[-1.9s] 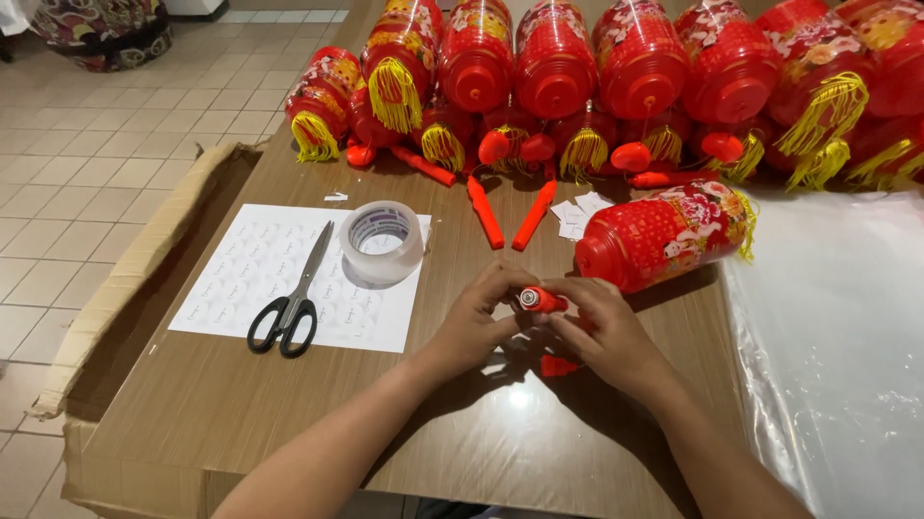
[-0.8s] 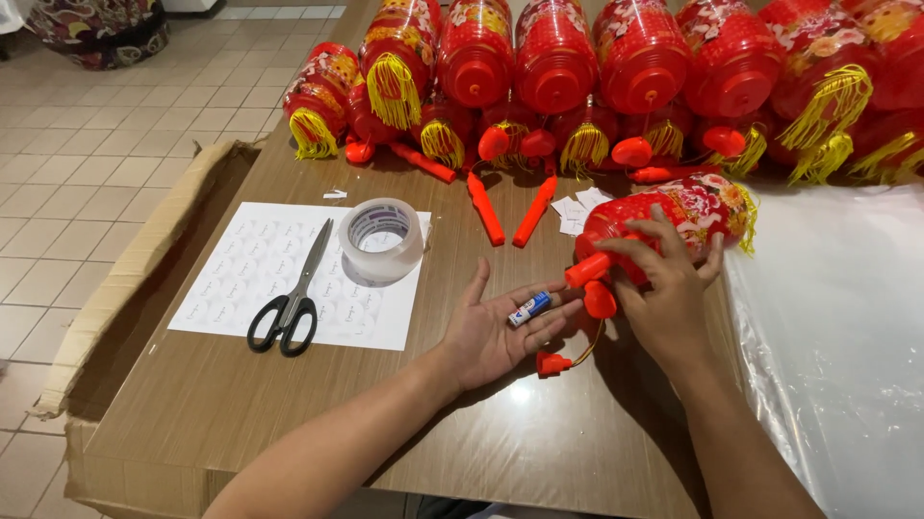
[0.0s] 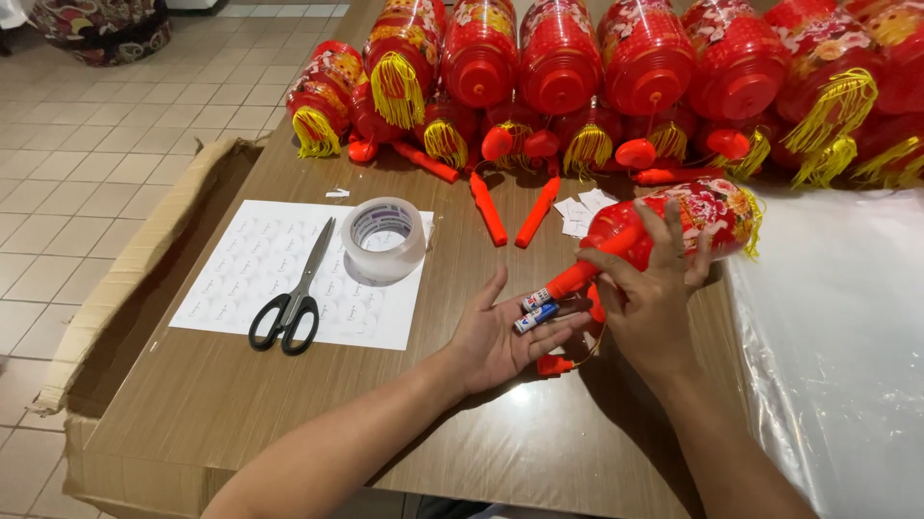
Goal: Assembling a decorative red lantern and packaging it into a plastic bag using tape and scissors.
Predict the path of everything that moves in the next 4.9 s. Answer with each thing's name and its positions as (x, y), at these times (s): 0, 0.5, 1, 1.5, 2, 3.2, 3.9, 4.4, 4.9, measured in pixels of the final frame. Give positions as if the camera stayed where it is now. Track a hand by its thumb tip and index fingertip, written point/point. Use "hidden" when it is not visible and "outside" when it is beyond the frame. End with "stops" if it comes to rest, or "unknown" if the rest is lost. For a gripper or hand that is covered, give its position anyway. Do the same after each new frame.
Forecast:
red tube lantern handle: (595, 261) (651, 238) (649, 240) (651, 238) (650, 240) (646, 243) (635, 250) (620, 250) (620, 243)
blue and white AA battery: (536, 317) (496, 266) (485, 256) (476, 248) (469, 241) (466, 200) stops
blue and white AA battery: (536, 300) hidden hidden hidden hidden hidden hidden hidden (454, 200)
left hand: (505, 264)/(570, 293) (502, 269)/(501, 272) (464, 251)/(452, 248) (476, 251)/(456, 243) (464, 249)/(456, 219) (473, 228)/(478, 209) (465, 202)/(465, 186) (508, 190)/(504, 168) (556, 371)/(548, 347)
right hand: (598, 273)/(581, 251) (646, 259)/(644, 230) (642, 256)/(645, 229) (642, 258)/(646, 229) (643, 259)/(648, 230) (643, 259)/(649, 230) (634, 266)/(638, 237) (628, 267)/(628, 236) (616, 263)/(641, 238)

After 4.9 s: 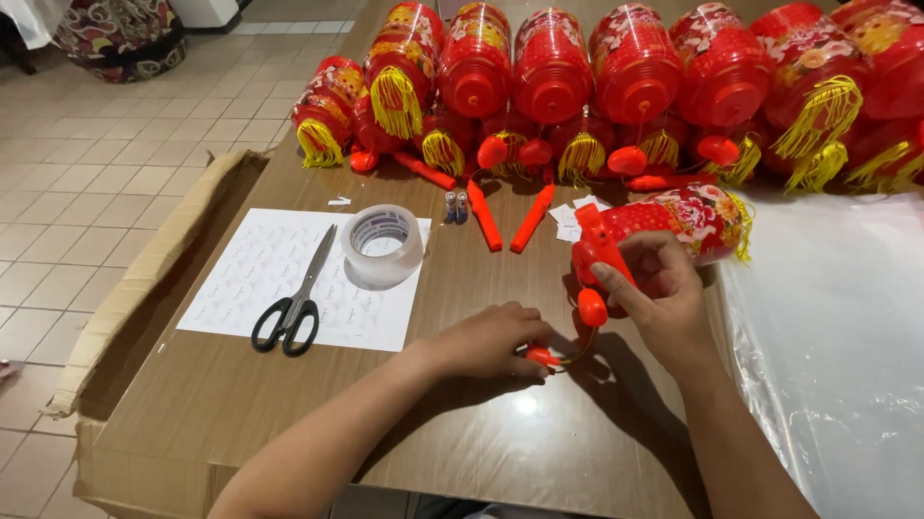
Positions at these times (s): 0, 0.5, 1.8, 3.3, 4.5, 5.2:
red lantern with yellow tassel: (667, 234) (555, 308) (525, 317) (517, 310) (518, 303) (517, 299)
red tube lantern handle: (605, 248) (677, 230) (574, 296) (574, 298) (571, 304) (573, 319)
left hand: (546, 374)/(539, 350) (391, 260)/(410, 249) (518, 303)/(525, 280) (513, 314)/(515, 282) (512, 318)/(516, 283) (513, 333)/(522, 298)
right hand: (601, 267)/(626, 243) (671, 237)/(690, 227) (593, 305)/(580, 289) (602, 308)/(602, 296) (602, 304)/(599, 308) (589, 332)/(583, 332)

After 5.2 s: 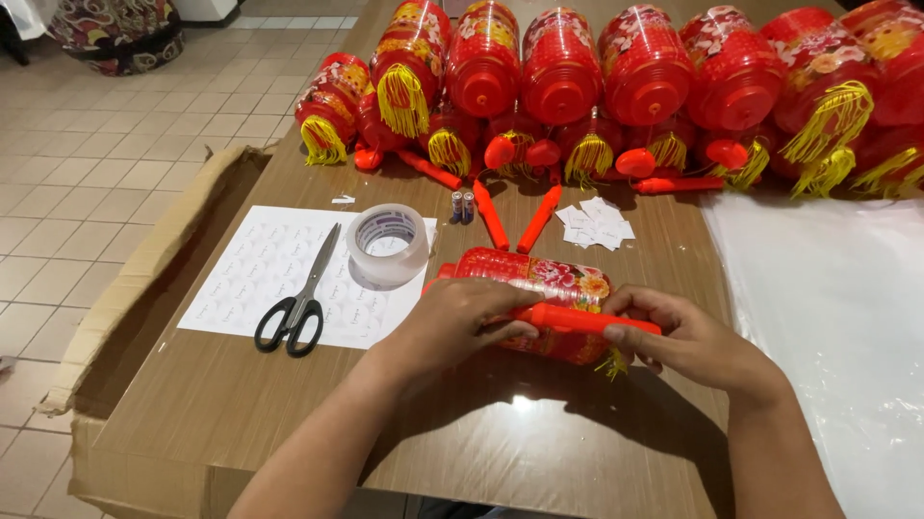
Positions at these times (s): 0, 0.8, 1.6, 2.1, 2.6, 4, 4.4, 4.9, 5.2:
red lantern with yellow tassel: (534, 300) (538, 323) (597, 283) (622, 222) (617, 221) (617, 221) (611, 212) (614, 206) (613, 201)
red tube lantern handle: (592, 321) (551, 404) (593, 346) (625, 275) (617, 281) (617, 281) (603, 278) (595, 264) (594, 257)
clear plastic bag: (837, 339) (837, 339) (837, 339) (837, 339) (890, 357) (509, 414) (529, 407) stops
left hand: (531, 335)/(539, 299) (485, 371)/(477, 325) (559, 363)/(534, 248) (581, 285)/(565, 190) (566, 310)/(545, 228) (356, 326)/(346, 309) (376, 281)/(359, 272) (396, 261)/(386, 247) (413, 250)/(405, 236)
right hand: (607, 334)/(600, 334) (615, 423)/(613, 382) (621, 353)/(680, 265) (648, 285)/(709, 207) (743, 302)/(769, 278) (612, 306)/(613, 266) (609, 301)/(593, 258) (597, 282)/(587, 252) (598, 271)/(592, 247)

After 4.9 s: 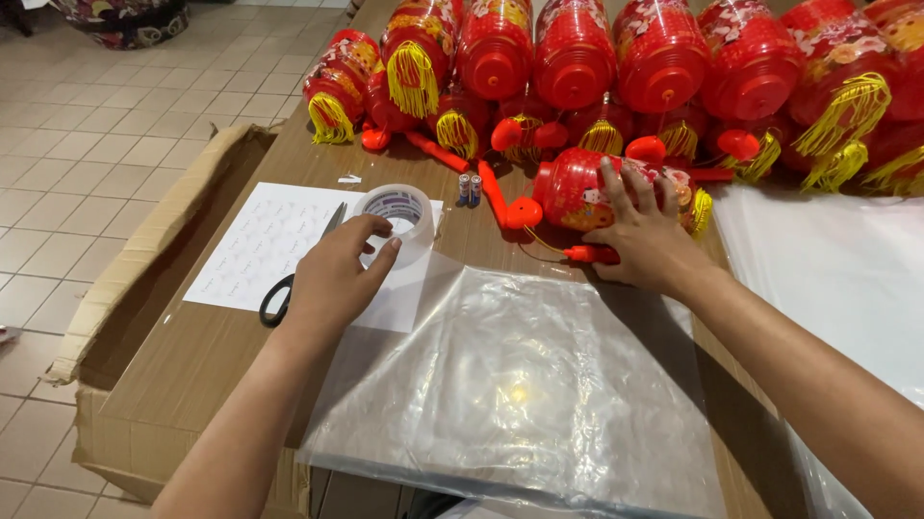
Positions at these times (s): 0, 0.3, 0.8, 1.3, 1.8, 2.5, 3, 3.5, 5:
red lantern with yellow tassel: (618, 196) (617, 190) (616, 195) (639, 234) (628, 229) (786, 253) (848, 377) (872, 375) (703, 386)
red tube lantern handle: (596, 254) (595, 247) (600, 246) (691, 210) (692, 233) (748, 261) (789, 281) hidden (720, 307)
clear plastic bag: (513, 382) (513, 382) (513, 382) (513, 382) (513, 382) (513, 382) (522, 392) (507, 309) (526, 311)
left hand: (397, 241)/(388, 227) (415, 230)/(407, 216) (459, 231)/(456, 216) (548, 253)/(550, 208) (632, 218)/(573, 195) (663, 310)/(664, 218) (472, 293)/(469, 276) (514, 220)/(533, 182) (646, 355)/(659, 294)
right hand: (597, 272)/(588, 242) (599, 260)/(594, 237) (594, 256)/(600, 230) (675, 227)/(680, 200) (687, 240)/(677, 217) (862, 292)/(787, 236) outside/(865, 397) outside/(876, 371) (682, 451)/(690, 310)

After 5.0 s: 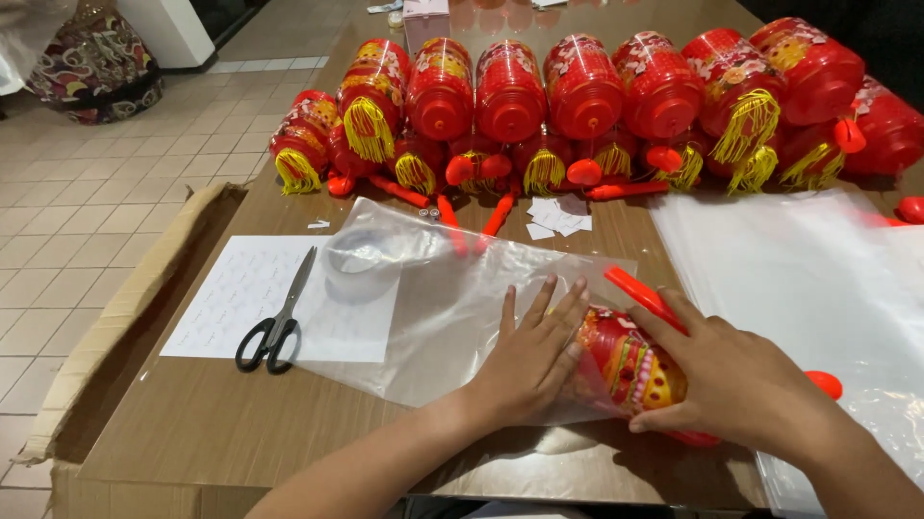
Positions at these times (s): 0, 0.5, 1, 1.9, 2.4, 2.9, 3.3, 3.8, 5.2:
red lantern with yellow tassel: (635, 368) (638, 373) (631, 406) (490, 298) (503, 288) (480, 306) (486, 306) (535, 278) (546, 225)
red tube lantern handle: (644, 297) (612, 309) (637, 347) (553, 265) (563, 258) hidden hidden hidden hidden
clear plastic bag: (469, 317) (467, 315) (479, 310) (546, 310) (555, 325) (551, 324) (554, 329) (595, 322) (597, 307)
left hand: (581, 346)/(590, 291) (590, 372)/(602, 321) (573, 372)/(605, 331) (649, 461)/(698, 448) (635, 483)/(682, 473) (633, 482)/(675, 475) (628, 485)/(672, 481) (623, 485)/(661, 467) (515, 333)/(535, 309)
right hand: (627, 431)/(620, 303) (622, 365)/(600, 309) (665, 414)/(608, 328) (528, 342)/(535, 265) (528, 318)/(531, 256) (509, 277)/(499, 243) (514, 242)/(499, 238) (594, 201)/(597, 188) (559, 354)/(574, 299)

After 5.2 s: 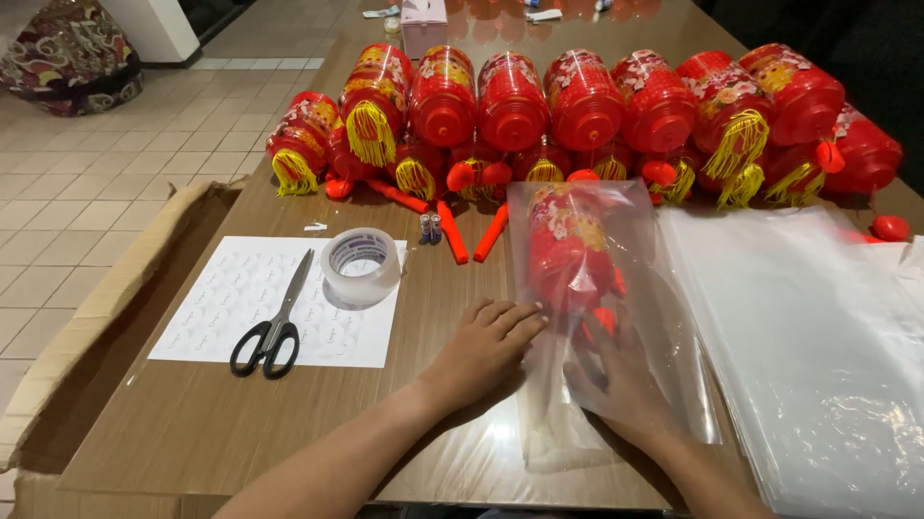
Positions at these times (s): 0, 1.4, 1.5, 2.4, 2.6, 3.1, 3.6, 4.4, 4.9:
roll of clear tape: (360, 267) (360, 262) (364, 260) (535, 276) (538, 274) (540, 276) (537, 276) (547, 275) (548, 277)
left hand: (522, 344)/(543, 321) (374, 290)/(373, 279) (374, 283)/(371, 269) (504, 299)/(491, 271) (507, 306)/(491, 286) (502, 310)/(498, 298) (488, 303)/(485, 303) (493, 311)/(492, 299) (505, 315)/(492, 315)
right hand: (566, 366)/(580, 312) (667, 396)/(626, 379) (649, 377)/(616, 366) (509, 328)/(504, 304) (508, 332)/(517, 330) (505, 335)/(518, 333) (507, 337)/(521, 334) (520, 334)/(525, 332) (521, 333)/(518, 312)

